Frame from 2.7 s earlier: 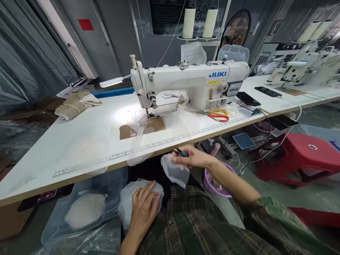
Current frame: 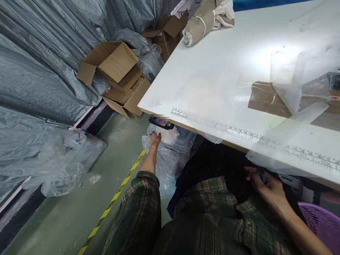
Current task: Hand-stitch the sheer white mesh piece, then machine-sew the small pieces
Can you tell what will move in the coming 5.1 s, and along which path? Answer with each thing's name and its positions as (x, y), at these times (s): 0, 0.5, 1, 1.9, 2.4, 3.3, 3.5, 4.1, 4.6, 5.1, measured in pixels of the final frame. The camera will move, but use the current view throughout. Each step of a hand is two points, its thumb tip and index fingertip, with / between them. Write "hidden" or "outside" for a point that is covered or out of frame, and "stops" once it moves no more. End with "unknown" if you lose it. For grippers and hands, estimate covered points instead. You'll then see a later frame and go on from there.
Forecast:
blue thread snips: (261, 175) (287, 212) outside (326, 238) (261, 214) (249, 186) (246, 180) (254, 189) (290, 201) outside
small sheer white mesh piece: (276, 145) (276, 145) (276, 145) (293, 189) (252, 200) (240, 214) (238, 212) (233, 209) (255, 217) (255, 217)
sheer white mesh piece: hidden hidden hidden hidden (268, 158) (268, 158) (268, 158) (268, 158) (280, 169) outside
chain of sewn mesh pieces: (290, 81) (290, 81) (290, 81) (313, 103) outside stops
right hand: (249, 171)/(245, 172) (268, 199)/(263, 194) (308, 191)/(290, 182) (295, 226)/(275, 216) (242, 213)/(234, 211) (257, 188)/(242, 190) (251, 184)/(242, 189) (253, 193)/(244, 192) (267, 194)/(261, 193) outside

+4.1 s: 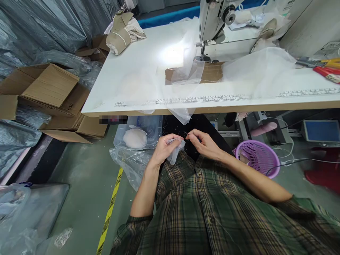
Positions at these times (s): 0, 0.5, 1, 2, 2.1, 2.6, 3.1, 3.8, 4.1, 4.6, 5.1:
blue thread snips: (189, 135) (198, 127) (222, 156) (211, 140) (211, 139) (195, 140) (196, 141) (211, 165) (222, 143) (199, 112) (185, 140)
small sheer white mesh piece: (175, 151) (174, 142) stops
sheer white mesh piece: (182, 110) (184, 111) (204, 173) (191, 164) (190, 163) (182, 151) (182, 151) (193, 157) (192, 157) (186, 156) (177, 158)
small sheer white mesh piece: hidden hidden (196, 117) (196, 117) (196, 117) (196, 117) (196, 117) (196, 117) (196, 117) (175, 126) (181, 124)
left hand: (182, 139)/(183, 140) (168, 132)/(165, 124) (203, 160)/(207, 157) (198, 143)/(196, 145) (198, 143)/(194, 145) (194, 142)/(190, 144) (194, 142)/(190, 146) (193, 149)/(195, 143) (192, 148)/(189, 149) (192, 148)/(193, 147) (180, 145)/(181, 143)
right hand: (186, 136)/(187, 142) (186, 129)/(187, 133) (208, 162)/(210, 163) (198, 145)/(200, 147) (196, 145)/(199, 145) (199, 139)/(196, 149) (196, 139)/(200, 148) (204, 170)/(202, 170) (205, 145)/(208, 142) (183, 113)/(183, 119) (187, 138)/(187, 148)

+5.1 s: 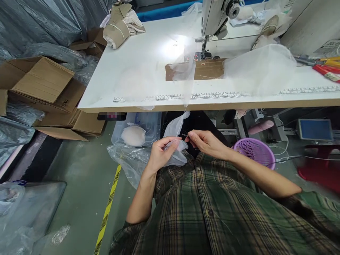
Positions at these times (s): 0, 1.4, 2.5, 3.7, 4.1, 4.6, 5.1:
blue thread snips: (185, 137) (193, 157) (218, 140) (224, 128) (220, 127) (200, 121) (201, 143)
small sheer white mesh piece: (175, 138) (175, 138) (167, 142) (170, 130) (170, 130) (170, 130) hidden
sheer white mesh piece: (177, 154) (181, 166) (210, 157) (213, 139) (214, 138) (225, 134) (225, 134)
small sheer white mesh piece: (175, 125) (175, 125) (175, 125) (175, 125) (175, 125) (186, 126) (188, 148)
left hand: (180, 142)/(182, 140) (185, 160)/(185, 160) (166, 134)/(159, 132) (199, 138)/(194, 131) (188, 131)/(185, 125) (187, 139)/(184, 138) (188, 137)/(187, 138)
right hand: (188, 134)/(187, 145) (186, 165)/(187, 161) (215, 149)/(214, 148) (216, 132)/(219, 131) (210, 126)/(207, 125) (189, 123)/(188, 123) (191, 147)/(188, 145)

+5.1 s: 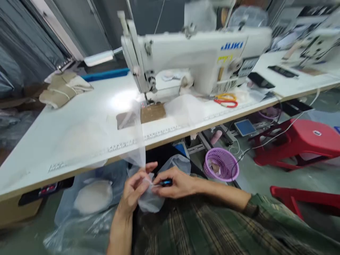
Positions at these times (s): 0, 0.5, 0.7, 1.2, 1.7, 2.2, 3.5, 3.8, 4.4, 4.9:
blue thread snips: (165, 183) (198, 92) (211, 87) (192, 154) (183, 155) (149, 166) (165, 174) (163, 170) (167, 169) (164, 172)
sheer white mesh piece: (186, 110) (186, 108) (187, 102) (172, 183) (174, 172) (176, 169) stops
small sheer white mesh piece: (150, 196) (147, 180) (145, 179) (145, 180) (147, 183) (144, 183) (149, 194) (148, 191) (150, 186) (151, 191)
left hand: (149, 183)/(151, 182) (149, 172)/(146, 175) (147, 173)/(145, 175) (146, 173)/(146, 170) (146, 177)/(149, 170) (145, 177)/(147, 174) (144, 182)/(143, 185) (144, 180)/(142, 182) (148, 182)/(145, 181) (154, 182)/(157, 177)
right hand: (155, 193)/(153, 191) (188, 95)/(192, 99) (195, 89)/(197, 93) (177, 161)/(172, 161) (178, 159)/(176, 152) (147, 163)/(152, 173) (163, 190)/(159, 188) (161, 178)/(158, 183) (159, 179)/(160, 179) (157, 183)/(155, 180)

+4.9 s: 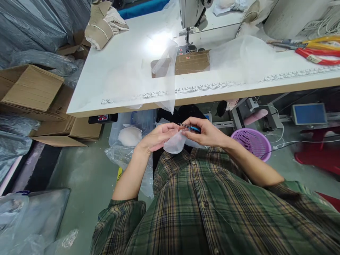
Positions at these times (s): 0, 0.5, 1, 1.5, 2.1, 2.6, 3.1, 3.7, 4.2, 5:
blue thread snips: (191, 128) (191, 127) (191, 128) (186, 131) (187, 132) (185, 133) (202, 154) (224, 127) (228, 136) (300, 17)
small sheer white mesh piece: (175, 142) (172, 138) (172, 140) (173, 140) (173, 142) (171, 142) (187, 156) (192, 131) (192, 141) (228, 54)
left hand: (181, 133)/(183, 132) (179, 132)/(178, 133) (181, 134)/(181, 132) (181, 133)/(179, 135) (183, 135)/(181, 138) (185, 135)/(182, 139) (199, 168)/(187, 140) (194, 132)/(191, 116) (194, 149)/(195, 131) (187, 128)/(187, 126)
right hand: (183, 135)/(181, 133) (182, 132)/(183, 133) (180, 133)/(184, 135) (185, 129)/(187, 141) (185, 131)/(189, 140) (184, 132)/(188, 141) (191, 161)/(190, 159) (215, 125)/(215, 131) (217, 144)/(218, 147) (262, 34)/(245, 46)

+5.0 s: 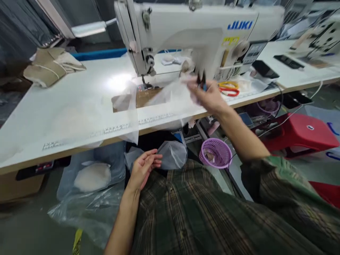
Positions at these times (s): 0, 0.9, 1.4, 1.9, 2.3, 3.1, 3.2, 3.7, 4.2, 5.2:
blue thread snips: (202, 83) (166, 140) (166, 147) (166, 182) (154, 161) (147, 164) (147, 164) (151, 157) (165, 153) (155, 146)
small sheer white mesh piece: (174, 98) (183, 93) stops
small sheer white mesh piece: (127, 124) (131, 136) (152, 157) (150, 189) (143, 185) (138, 184) (138, 184) (140, 171) (132, 171) (84, 124)
chain of sewn mesh pieces: (125, 99) (125, 99) (137, 113) (131, 130) (131, 121) stops
left hand: (157, 158)/(157, 155) (141, 148)/(147, 151) (163, 170)/(167, 177) (145, 177)/(150, 162) (148, 170)/(148, 167) (145, 169)/(148, 169) (146, 170)/(148, 169) (136, 162)/(132, 158) (123, 170)/(122, 171) (80, 127)/(79, 121)
right hand: (187, 90)/(182, 94) (155, 142)/(154, 144) (154, 154)/(157, 155) (160, 189)/(156, 193) (153, 157)/(153, 167) (145, 164)/(153, 169) (146, 164)/(151, 170) (144, 166)/(149, 164) (159, 156)/(157, 157) (145, 149)/(145, 143)

